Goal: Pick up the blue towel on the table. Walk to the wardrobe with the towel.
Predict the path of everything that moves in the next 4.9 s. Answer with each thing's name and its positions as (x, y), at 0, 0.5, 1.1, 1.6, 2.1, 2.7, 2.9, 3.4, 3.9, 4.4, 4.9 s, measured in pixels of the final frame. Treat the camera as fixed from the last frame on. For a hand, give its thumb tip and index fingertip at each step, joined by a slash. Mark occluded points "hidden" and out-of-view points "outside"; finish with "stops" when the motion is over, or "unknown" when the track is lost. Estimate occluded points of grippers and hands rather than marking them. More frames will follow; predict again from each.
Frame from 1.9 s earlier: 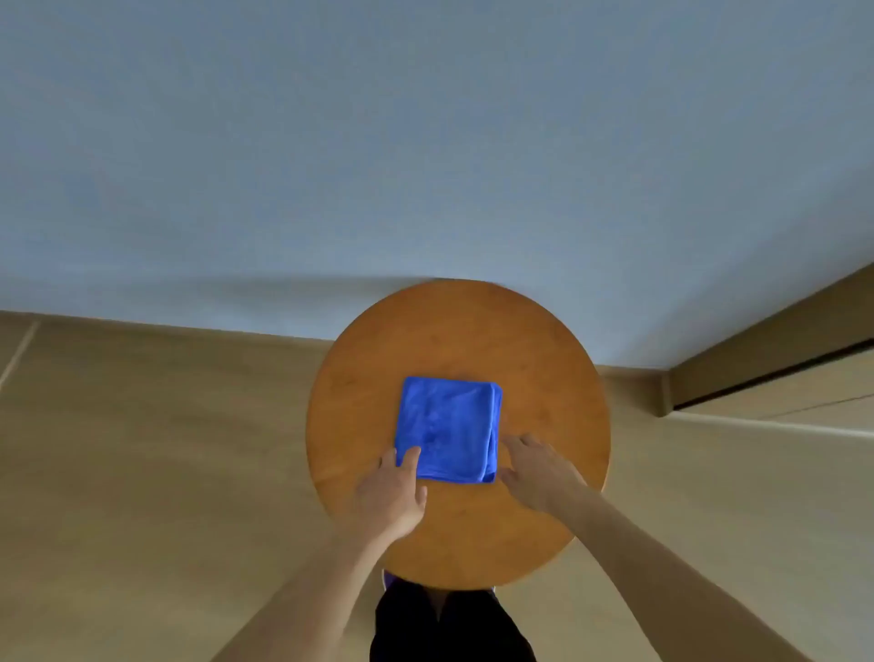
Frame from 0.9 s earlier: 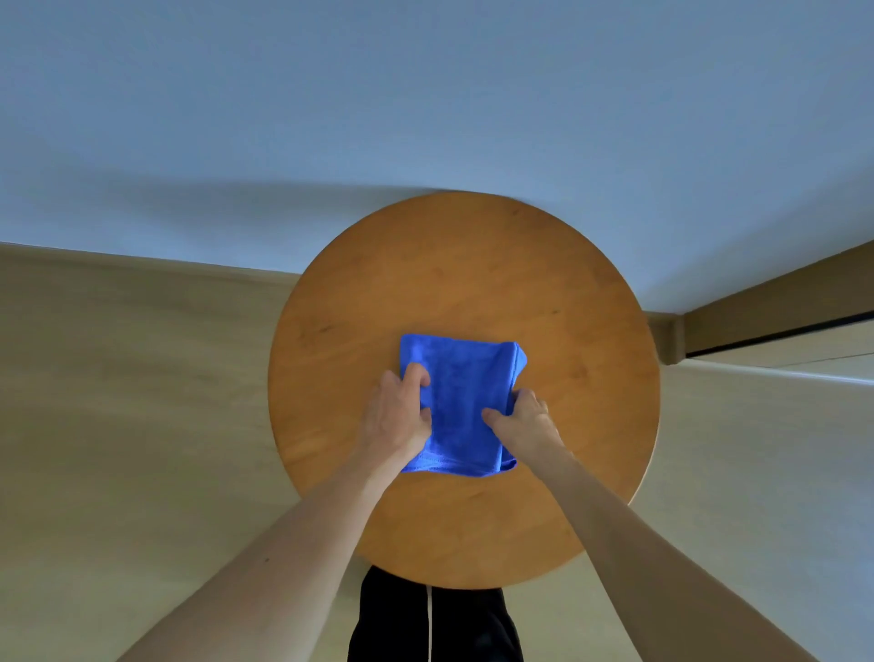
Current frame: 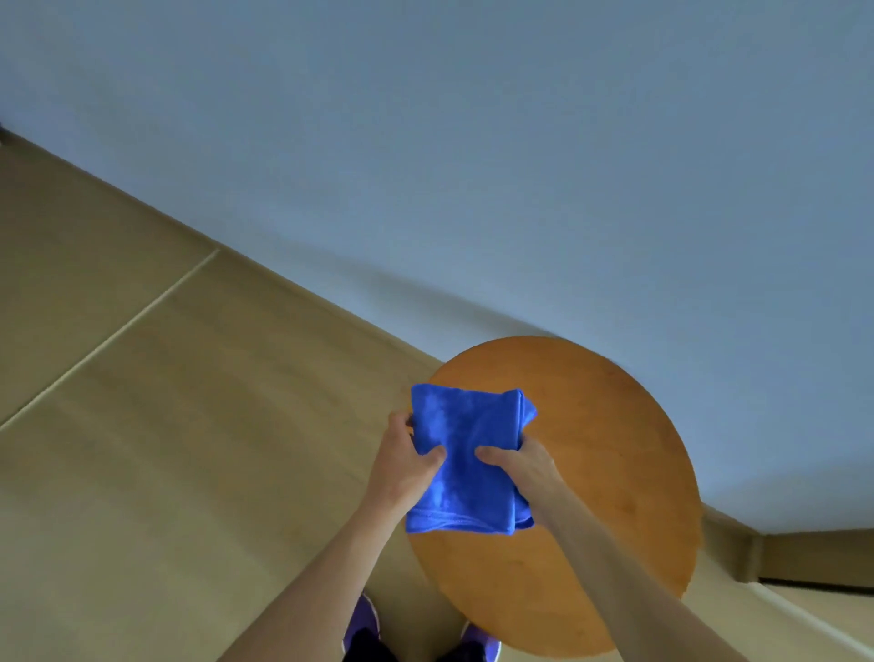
blue towel: (467, 459) (236, 446) outside outside outside outside outside outside outside outside outside
left hand: (439, 449)/(422, 426) (198, 429)/(183, 416) outside outside outside outside outside outside outside outside outside
right hand: (477, 453)/(490, 441) (239, 422)/(266, 402) outside outside outside outside outside outside outside outside outside

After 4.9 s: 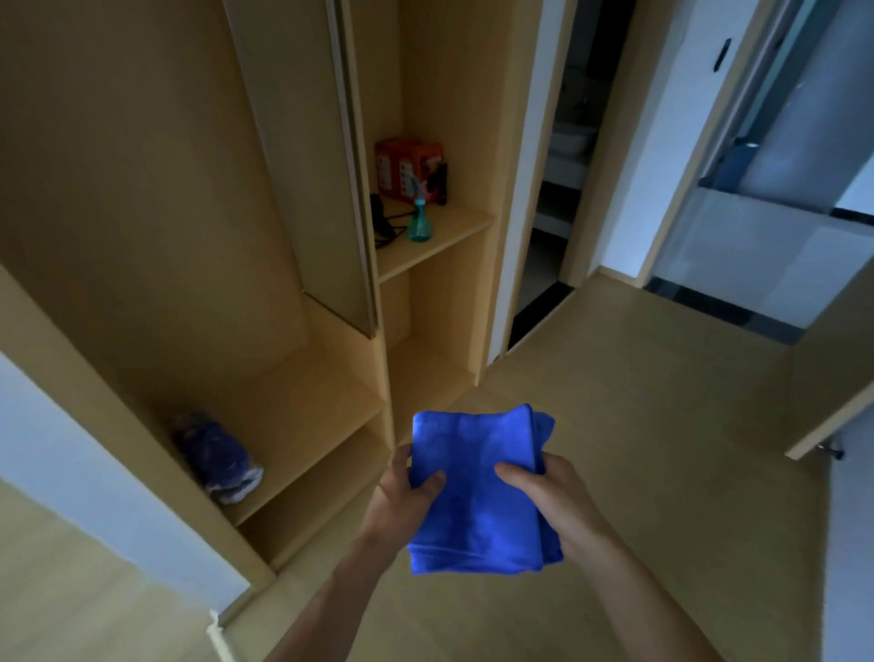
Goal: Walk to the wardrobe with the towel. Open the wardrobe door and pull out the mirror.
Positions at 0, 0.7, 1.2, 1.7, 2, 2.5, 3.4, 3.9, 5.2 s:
blue towel: (479, 491) (431, 351) (364, 307) (371, 271) (363, 258) (349, 205) (378, 206) (404, 219) (462, 226)
tall framed mirror: (307, 164) (307, 164) (307, 164) (307, 164) (307, 164) (312, 94) (329, 90) (358, 94) (395, 87)
left hand: (439, 472)/(425, 449) (401, 336)/(392, 341) (332, 291)/(323, 296) (339, 251)/(317, 227) (343, 240)/(348, 227) (334, 176)/(334, 169) (364, 164)/(360, 134) (390, 175)/(389, 141) (446, 188)/(443, 153)
right hand: (497, 468)/(496, 469) (445, 320)/(444, 325) (379, 277)/(380, 277) (391, 247)/(387, 244) (385, 226)/(375, 224) (348, 156)/(342, 140) (366, 150)/(362, 151) (395, 156)/(392, 160) (447, 165)/(446, 160)

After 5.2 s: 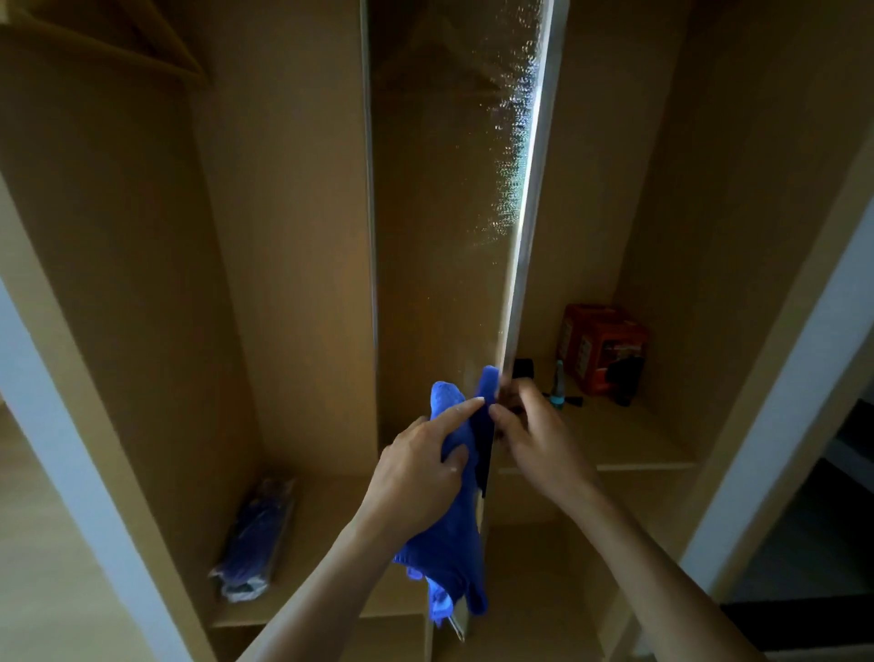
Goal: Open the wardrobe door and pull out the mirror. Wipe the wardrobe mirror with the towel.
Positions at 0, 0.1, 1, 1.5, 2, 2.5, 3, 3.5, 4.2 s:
blue towel: (448, 512) (452, 510) (361, 465) (326, 435) (330, 418) (331, 410) (329, 420) (406, 395) (450, 397)
tall framed mirror: (444, 287) (450, 284) (448, 262) (439, 258) (436, 251) (434, 238) (435, 233) (434, 247) (434, 247)
left hand: (460, 438)/(480, 387) (459, 435)/(478, 384) (356, 398)/(374, 351) (309, 370)/(310, 338) (311, 358)/(314, 313) (318, 353)/(319, 300) (328, 362)/(322, 317) (395, 335)/(382, 296) (421, 353)/(417, 329)
right hand: (491, 402)/(490, 397) (511, 398)/(506, 387) (551, 356)/(545, 355) (550, 346)/(543, 354) (544, 334)/(538, 340) (538, 326)/(532, 341) (532, 342)/(528, 350) (464, 396)/(451, 418) (477, 375)/(447, 380)

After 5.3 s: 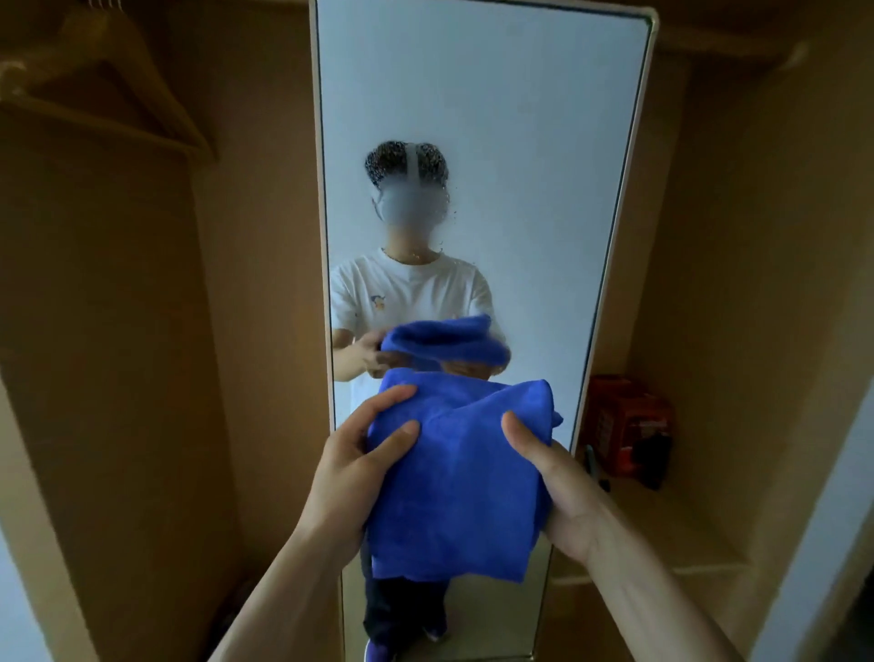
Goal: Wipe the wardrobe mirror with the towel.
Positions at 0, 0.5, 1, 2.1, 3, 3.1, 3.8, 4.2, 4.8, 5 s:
blue towel: (457, 478) (497, 477) (547, 446) (546, 341) (384, 10) outside (347, 8) (358, 89) (349, 2) (365, 77)
tall framed mirror: (464, 341) (464, 341) (464, 341) (464, 341) (477, 198) (472, 192) (487, 195) (484, 199) (480, 207) (475, 210)
left hand: (415, 422)/(413, 387) (454, 430)/(468, 400) (553, 432)/(522, 384) (504, 305)/(512, 289) (330, 110)/(300, 73) (327, 95)/(322, 57) (322, 113)/(330, 137) (323, 126)/(339, 129) (316, 126)/(343, 123) (316, 128)/(335, 142)
right hand: (492, 415)/(471, 420) (533, 400)/(487, 406) (563, 390)/(535, 369) (537, 312)/(526, 287) (406, 22)/outside outside (324, 38)/outside (367, 120)/(355, 60) (371, 14)/outside (383, 107)/(356, 39)

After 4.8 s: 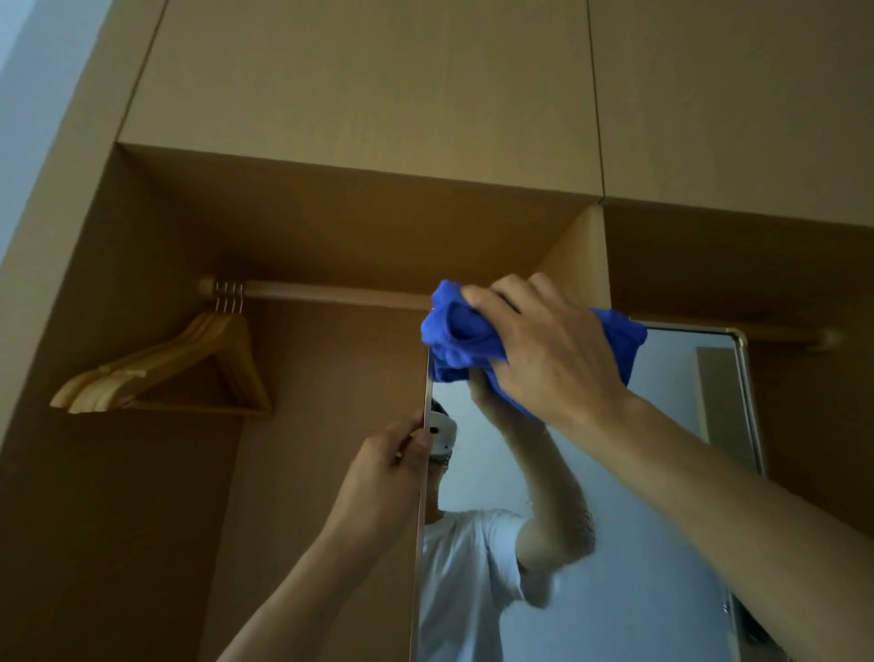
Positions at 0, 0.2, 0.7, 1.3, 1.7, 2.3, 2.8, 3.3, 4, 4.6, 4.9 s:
blue towel: (471, 332) (481, 389) (541, 348) (607, 343) (610, 437) (678, 350) (698, 441) (728, 380) (738, 393) (657, 376) (548, 368)
tall framed mirror: (590, 505) (588, 509) (603, 500) (615, 505) (608, 511) (604, 517) (599, 520) (595, 522) (599, 510) (605, 516) (609, 523)
left hand: (422, 430)/(452, 428) (422, 433)/(444, 450) (424, 434)/(457, 445) (427, 436)/(434, 473) (423, 438)/(436, 473) (423, 439)/(436, 462) (429, 441)/(443, 464) (423, 442)/(433, 468) (426, 451)/(435, 471) (428, 448)/(445, 462) (430, 449)/(435, 455)
right hand: (491, 340)/(470, 296) (497, 415)/(477, 359) (563, 356)/(537, 308) (626, 330)/(599, 293) (626, 459)/(606, 399) (692, 342)/(671, 301) (729, 452)/(693, 399) (745, 378)/(737, 328) (729, 367)/(765, 350) (652, 347)/(676, 324) (547, 346)/(578, 303)

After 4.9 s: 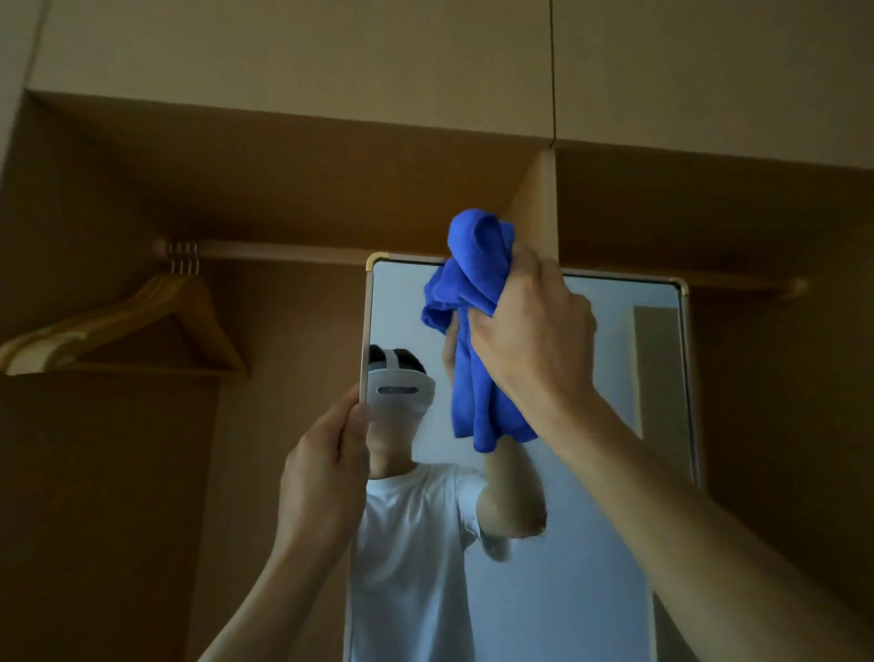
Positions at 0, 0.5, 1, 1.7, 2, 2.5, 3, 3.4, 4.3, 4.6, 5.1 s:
blue towel: (481, 321) (385, 353) (374, 462) (419, 424) (431, 397) (455, 511) (515, 408) (555, 536) (622, 543) (645, 462) (672, 505)
tall framed mirror: (526, 467) (531, 493) (529, 507) (530, 526) (531, 529) (534, 520) (537, 521) (527, 526) (518, 528) stops
left hand: (362, 403)/(371, 409) (350, 421)/(372, 447) (349, 472)/(376, 465) (336, 464)/(372, 453) (349, 470)/(376, 467) (357, 475)/(369, 484) (357, 482)/(372, 491) (353, 485)/(361, 485) (350, 493)/(368, 503) (354, 495)/(359, 492) (348, 496)/(357, 494)
right hand: (479, 299)/(511, 254) (406, 350)/(361, 312) (419, 482)/(368, 422) (453, 430)/(410, 384) (455, 407)/(423, 354) (512, 497)/(445, 470) (542, 408)/(497, 367) (596, 522)/(530, 493) (658, 534)/(603, 499) (675, 470)/(633, 424) (716, 534)/(666, 470)

